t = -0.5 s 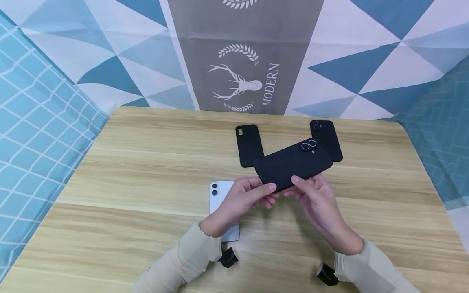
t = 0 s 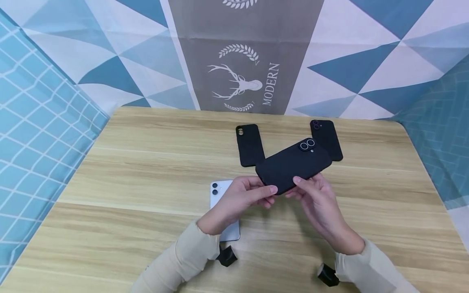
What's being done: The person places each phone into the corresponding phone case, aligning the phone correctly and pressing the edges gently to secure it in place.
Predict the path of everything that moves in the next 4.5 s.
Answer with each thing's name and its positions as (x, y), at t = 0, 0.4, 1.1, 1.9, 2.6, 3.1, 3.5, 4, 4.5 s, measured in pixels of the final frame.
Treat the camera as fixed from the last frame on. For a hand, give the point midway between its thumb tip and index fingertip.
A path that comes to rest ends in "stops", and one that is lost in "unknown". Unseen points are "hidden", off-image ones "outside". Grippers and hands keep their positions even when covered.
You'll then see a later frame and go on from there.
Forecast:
phone in black case: (294, 165) (292, 164) (294, 166) (292, 177) (289, 168) (299, 154) (300, 144) stops
left hand: (273, 194) (275, 193) (278, 198) (273, 188) (273, 177) (256, 160) (248, 146) (246, 143) (245, 143)
right hand: (291, 176) (285, 177) (287, 178) (296, 182) (296, 171) (307, 156) (310, 145) (306, 142) (305, 141)

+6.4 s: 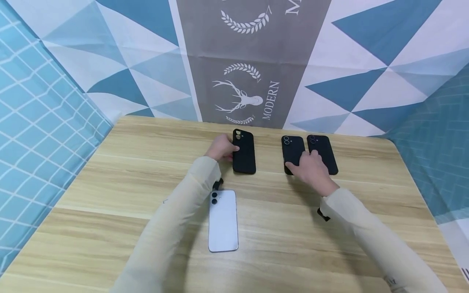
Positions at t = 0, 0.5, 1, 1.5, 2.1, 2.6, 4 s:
black phone case: (244, 151) (229, 149) (215, 154) (213, 156) (207, 159) (201, 159) (199, 157)
white phone: (224, 221) (224, 221) (224, 221) (224, 221) (223, 219) (223, 219) (231, 212)
left hand: (232, 149) (216, 145) (201, 148) (197, 151) (191, 154) (185, 154) (181, 153)
right hand: (292, 164) (259, 179) (228, 205) (225, 206) (223, 205) (223, 200) (232, 194)

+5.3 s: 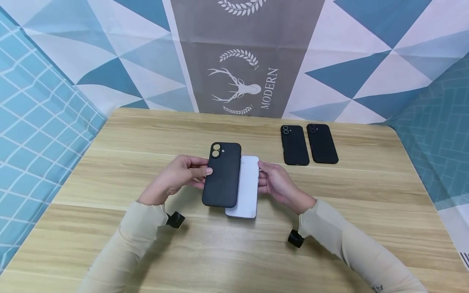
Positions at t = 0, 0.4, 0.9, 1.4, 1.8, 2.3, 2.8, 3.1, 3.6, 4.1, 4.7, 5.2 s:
black phone case: (222, 174) (227, 181) (230, 185) (233, 187) (237, 186) (239, 187) (240, 185) (240, 185) (244, 189) (247, 198) (251, 202) (252, 205)
left hand: (205, 169) (211, 175) (214, 179) (218, 181) (221, 181) (225, 183) (227, 182) (227, 181) (225, 172) (226, 175) (228, 179) (232, 183)
right hand: (252, 165) (251, 163) (250, 163) (250, 164) (249, 164) (250, 166) (252, 163) (245, 166) (244, 170) (243, 175) (242, 179) (241, 182)

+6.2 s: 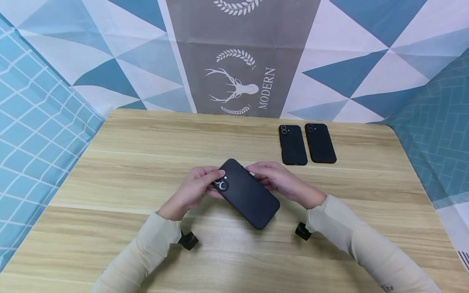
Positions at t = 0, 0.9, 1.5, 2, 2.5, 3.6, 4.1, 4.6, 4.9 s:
black phone case: (245, 194) (231, 157) (233, 154) (232, 153) (234, 153) (237, 150) (232, 152) (234, 168) (244, 180)
left hand: (223, 176) (200, 156) (202, 155) (201, 155) (202, 154) (223, 158) (215, 156) (217, 164) (229, 172)
right hand: (243, 171) (251, 167) (253, 165) (254, 166) (256, 167) (252, 159) (250, 160) (253, 151) (252, 151)

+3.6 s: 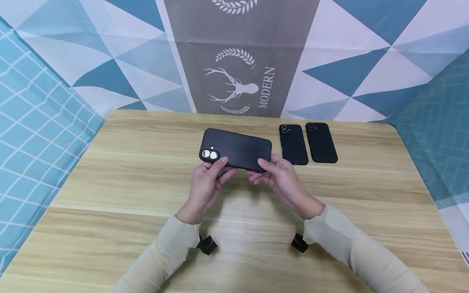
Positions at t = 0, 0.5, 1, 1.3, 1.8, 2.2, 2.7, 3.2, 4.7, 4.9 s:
black phone case: (236, 151) (231, 152) (234, 168) (244, 181) (247, 187) (244, 186) (245, 172) (243, 176) (233, 146) (232, 146)
left hand: (222, 158) (214, 157) (217, 165) (228, 173) (235, 178) (235, 176) (236, 175) (232, 176) (250, 154) (249, 154)
right hand: (252, 160) (250, 161) (252, 151) (252, 151) (252, 159) (257, 160) (267, 156) (266, 158) (259, 154) (257, 155)

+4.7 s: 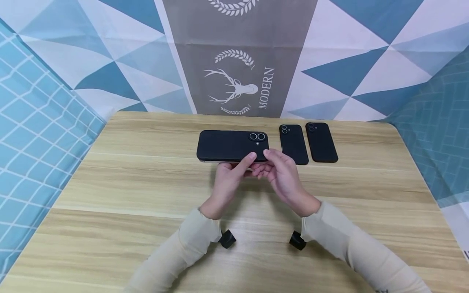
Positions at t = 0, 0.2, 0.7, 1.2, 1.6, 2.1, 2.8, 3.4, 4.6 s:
black phone case: (233, 146) (231, 147) (230, 146) (231, 148) (232, 148) (232, 148) (241, 145) (247, 144) (260, 144)
left hand: (250, 154) (249, 154) (247, 155) (247, 158) (246, 157) (246, 158) (232, 156) (241, 156) (238, 162)
right hand: (259, 154) (257, 155) (254, 158) (256, 160) (256, 157) (257, 159) (268, 152) (249, 158) (269, 154)

